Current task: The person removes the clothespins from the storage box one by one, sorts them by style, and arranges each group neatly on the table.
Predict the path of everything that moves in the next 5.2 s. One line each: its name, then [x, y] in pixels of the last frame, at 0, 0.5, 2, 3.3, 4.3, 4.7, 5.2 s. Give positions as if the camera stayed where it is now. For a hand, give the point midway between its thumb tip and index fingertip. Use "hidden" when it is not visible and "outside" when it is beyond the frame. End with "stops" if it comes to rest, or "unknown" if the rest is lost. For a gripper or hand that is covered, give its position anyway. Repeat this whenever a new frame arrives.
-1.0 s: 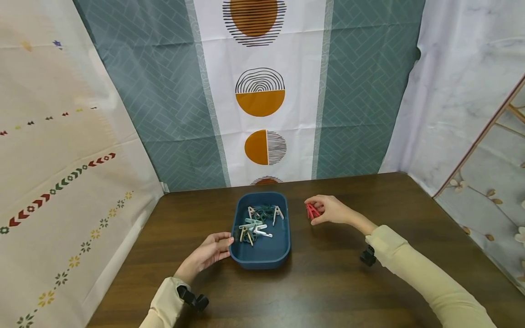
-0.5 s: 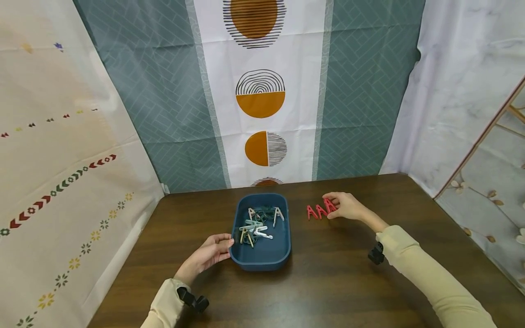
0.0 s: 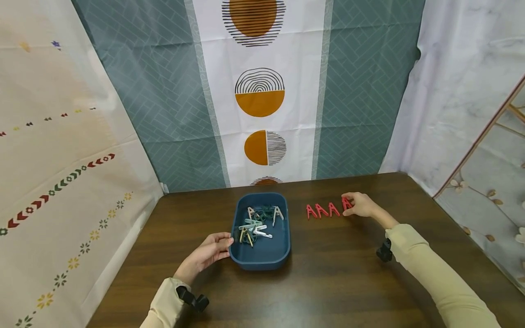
right hand: [340, 204] [340, 208] [288, 201] [251, 234] stops

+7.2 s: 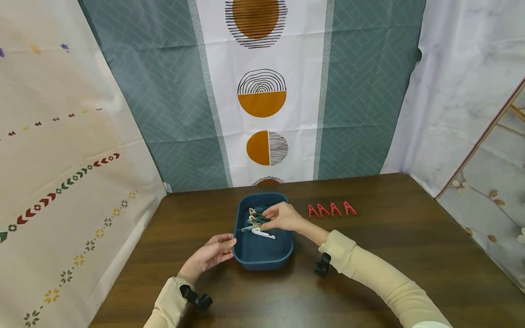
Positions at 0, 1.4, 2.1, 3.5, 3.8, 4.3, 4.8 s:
dark green clip: hidden hidden [262, 250] [268, 225] [282, 216] [309, 216] [315, 227]
right hand: [259, 224] [256, 233] [246, 244] [256, 233] [274, 219] [305, 220] [313, 235]

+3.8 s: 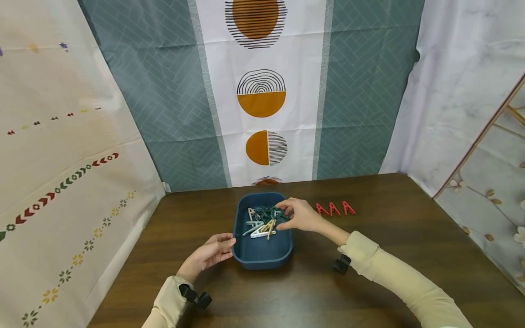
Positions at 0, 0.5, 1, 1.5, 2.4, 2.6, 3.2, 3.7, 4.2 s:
dark green clip: [281, 215] [308, 216] [314, 227] [314, 234] stops
right hand: [274, 218] [304, 220] [312, 235] [306, 225] [269, 209] [266, 210] [264, 207] [260, 212] [258, 216]

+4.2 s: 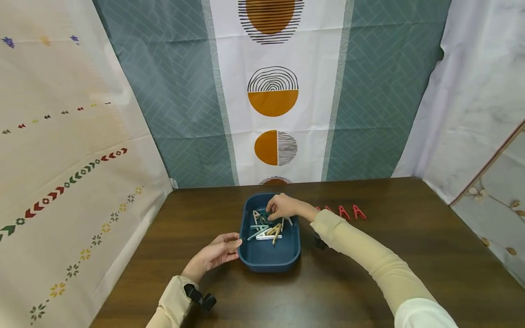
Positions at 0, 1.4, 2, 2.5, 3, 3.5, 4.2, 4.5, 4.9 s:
dark green clip: [270, 216] [273, 221] [290, 218] [293, 221] [306, 221] [316, 224] [328, 229] [336, 231] [345, 235]
right hand: [265, 217] [274, 221] [292, 220] [297, 222] [310, 225] [319, 228] [330, 233] [337, 235] [345, 237]

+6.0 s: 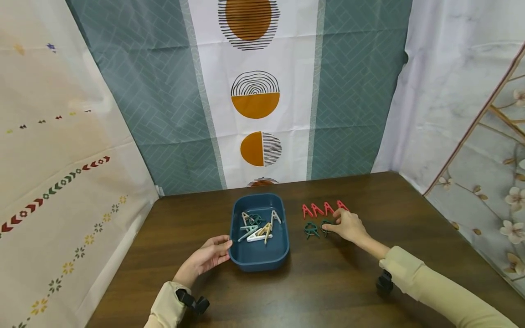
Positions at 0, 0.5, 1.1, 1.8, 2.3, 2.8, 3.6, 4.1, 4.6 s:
right hand: [326, 222] [310, 212] [284, 210] [265, 211] [257, 213] [252, 215] [250, 222] [250, 220] [250, 216]

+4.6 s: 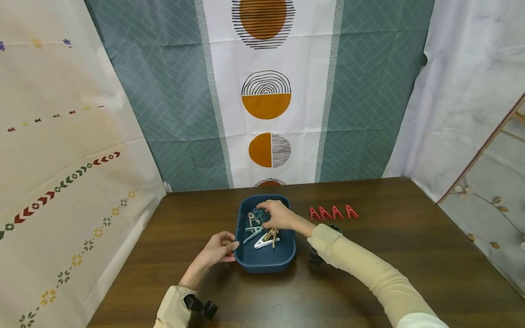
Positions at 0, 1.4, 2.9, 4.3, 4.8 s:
dark green clip: [262, 215] [274, 213] [297, 211] [330, 220] [348, 223]
right hand: [256, 217] [271, 215] [294, 214] [326, 224] [344, 225]

